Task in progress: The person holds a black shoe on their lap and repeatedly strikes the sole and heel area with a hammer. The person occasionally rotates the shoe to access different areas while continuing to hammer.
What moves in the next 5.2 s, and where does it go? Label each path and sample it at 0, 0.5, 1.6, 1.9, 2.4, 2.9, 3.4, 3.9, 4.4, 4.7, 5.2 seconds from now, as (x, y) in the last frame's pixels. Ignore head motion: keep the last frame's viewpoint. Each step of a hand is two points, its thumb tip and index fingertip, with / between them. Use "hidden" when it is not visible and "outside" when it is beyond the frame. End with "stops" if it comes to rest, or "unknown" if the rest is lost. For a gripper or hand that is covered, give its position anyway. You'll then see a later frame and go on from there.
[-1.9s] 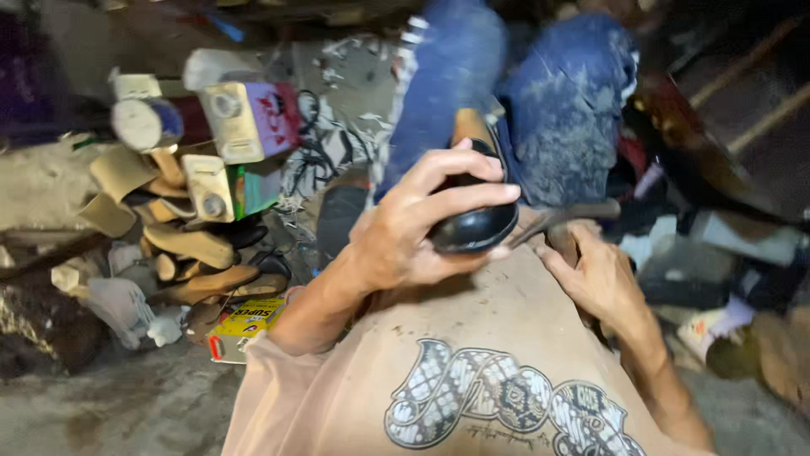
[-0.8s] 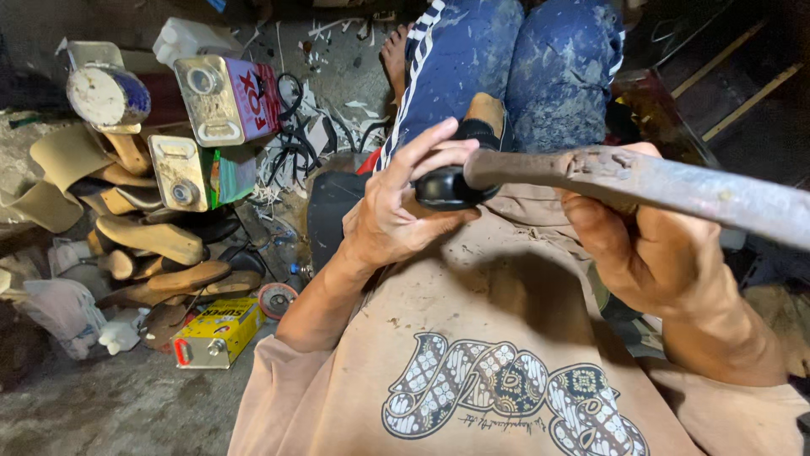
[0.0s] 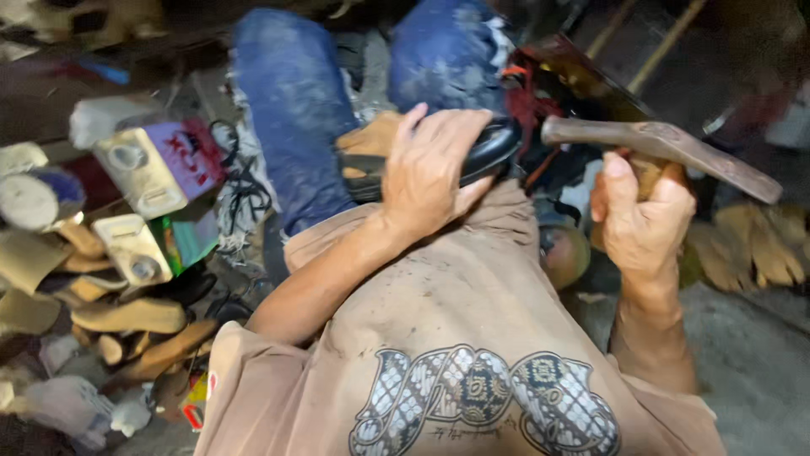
black leather shoe on a wooden last: (428, 155) (441, 150) (435, 151) (440, 147) (372, 218) (367, 226) (382, 211) (404, 185) (399, 187) (360, 213) (348, 222)
cobbler's hammer: (656, 143) (583, 165) (634, 111) (642, 73) (503, 178) (502, 174) (546, 176) (647, 251) (632, 196) (589, 135) (495, 224)
left hand: (498, 167)/(486, 113) (503, 157)/(494, 112) (499, 157)/(492, 113) (499, 166)/(492, 116) (402, 258)/(391, 199) (425, 274)/(403, 215) (440, 249)/(424, 196) (496, 212)/(432, 128) (480, 213)/(413, 139) (422, 248)/(338, 165) (391, 278)/(306, 185)
right hand: (616, 155)/(617, 166) (565, 174)/(563, 143) (599, 131)/(612, 120) (603, 104)/(622, 153) (496, 196)/(525, 210) (497, 190)/(523, 198) (533, 201)/(536, 216) (592, 253)/(606, 219) (576, 227)/(580, 184) (557, 168)/(552, 164) (481, 257)/(474, 212)

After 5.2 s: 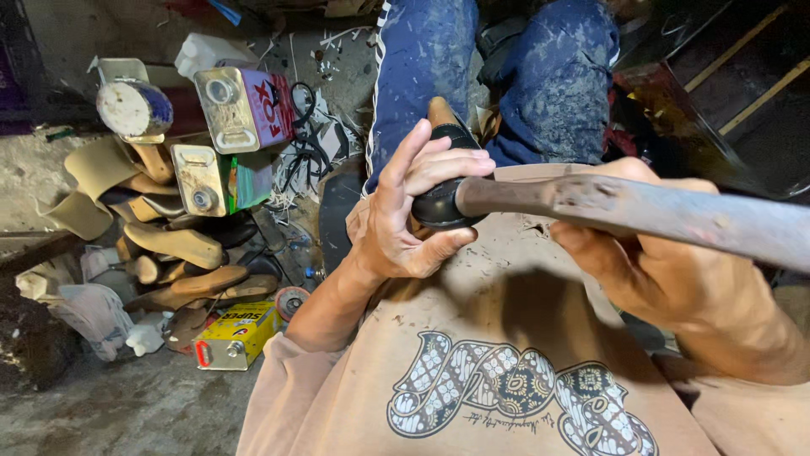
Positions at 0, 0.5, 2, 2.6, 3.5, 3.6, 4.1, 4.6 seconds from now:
black leather shoe on a wooden last: (448, 170) (419, 160) (395, 142) (435, 158) (437, 160) (436, 163) (436, 163) (429, 160)
cobbler's hammer: (592, 203) (554, 175) (470, 164) (493, 146) (473, 159) (488, 170) (543, 175) (474, 167)
left hand: (472, 235)/(420, 125) (419, 234)/(370, 130) (280, 115)/(359, 78) (362, 78)/(442, 81) (361, 75)/(435, 68) (358, 76)/(432, 69) (352, 67)/(401, 110) (357, 68)/(406, 117)
right hand: (570, 231)/(570, 189) (530, 207)/(533, 186) (459, 176)/(467, 168) (482, 165)/(485, 147) (460, 166)/(468, 153) (471, 183)/(478, 171) (516, 195)/(524, 172) (471, 168)/(474, 166)

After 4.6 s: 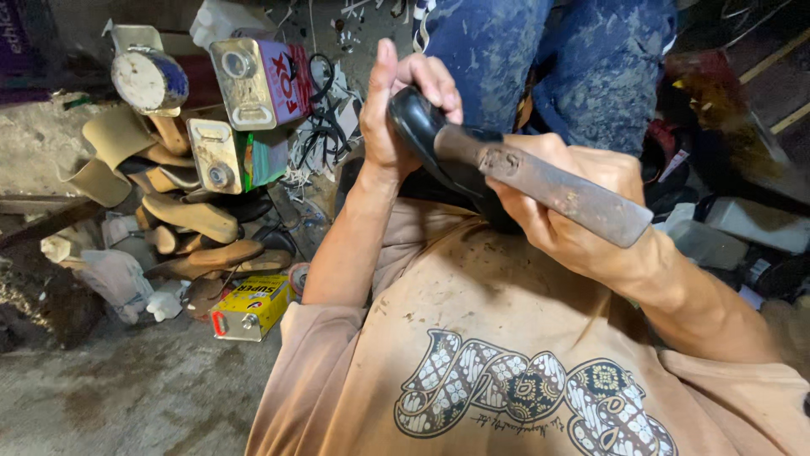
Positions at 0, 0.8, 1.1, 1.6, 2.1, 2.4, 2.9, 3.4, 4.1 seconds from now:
black leather shoe on a wooden last: (458, 155) (456, 153) (449, 148) (463, 163) (557, 143) (550, 140) (536, 142) (546, 140) (562, 141)
cobbler's hammer: (509, 167) (537, 118) (526, 193) (654, 183) (777, 201) (719, 200) (676, 165) (765, 139) (735, 136)
left hand: (385, 49)/(435, 106) (377, 44)/(429, 100) (376, 48)/(429, 104) (364, 50)/(433, 107) (623, 170)/(613, 110) (607, 168)/(608, 106) (600, 171)/(601, 106) (615, 159)/(603, 108) (609, 170)/(614, 113)
right hand: (506, 168)/(508, 165) (495, 122)/(495, 107) (502, 178)/(510, 177) (634, 217)/(639, 204) (766, 205)/(746, 237) (713, 201)/(721, 171) (681, 166)/(681, 161) (738, 154)/(772, 142) (750, 147)/(739, 168)

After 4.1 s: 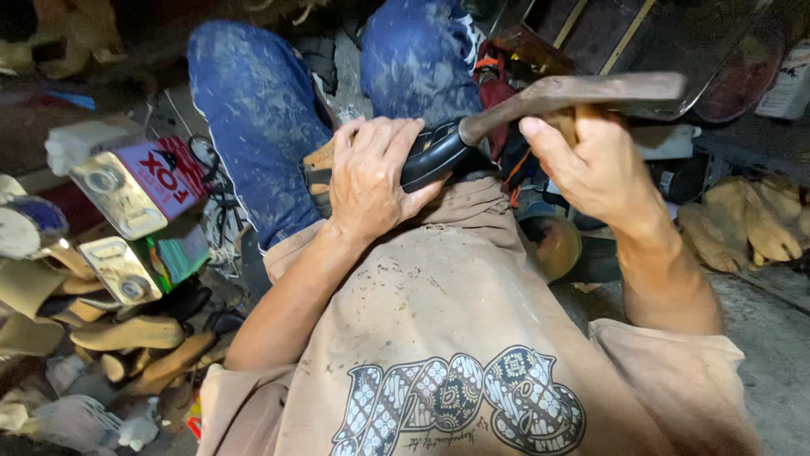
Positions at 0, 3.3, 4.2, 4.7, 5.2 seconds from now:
black leather shoe on a wooden last: hidden hidden (360, 204) (351, 135) (380, 139)
cobbler's hammer: (563, 94) (457, 139) (476, 160) (514, 106) (562, 40)
left hand: (443, 172)/(422, 124) (391, 124)/(383, 89) (417, 232)/(383, 138) (440, 128)/(401, 103) (465, 145)/(437, 111)

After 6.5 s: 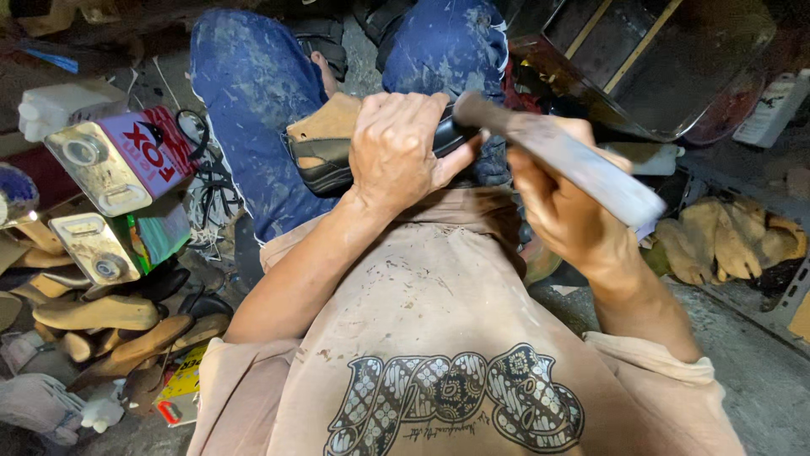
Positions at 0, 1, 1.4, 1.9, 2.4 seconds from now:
black leather shoe on a wooden last: (380, 142) (390, 138) (389, 136) (394, 133) (390, 156)
cobbler's hammer: (534, 134) (518, 115) (535, 118) (575, 110) (572, 85)
left hand: (485, 134)/(445, 110) (483, 132)/(449, 100) (483, 128)/(447, 105) (485, 130)/(449, 107) (473, 185)/(437, 122)
right hand: (519, 158)/(519, 125) (520, 137)/(525, 98) (533, 127)/(529, 88) (557, 112)/(548, 119) (554, 98)/(559, 128)

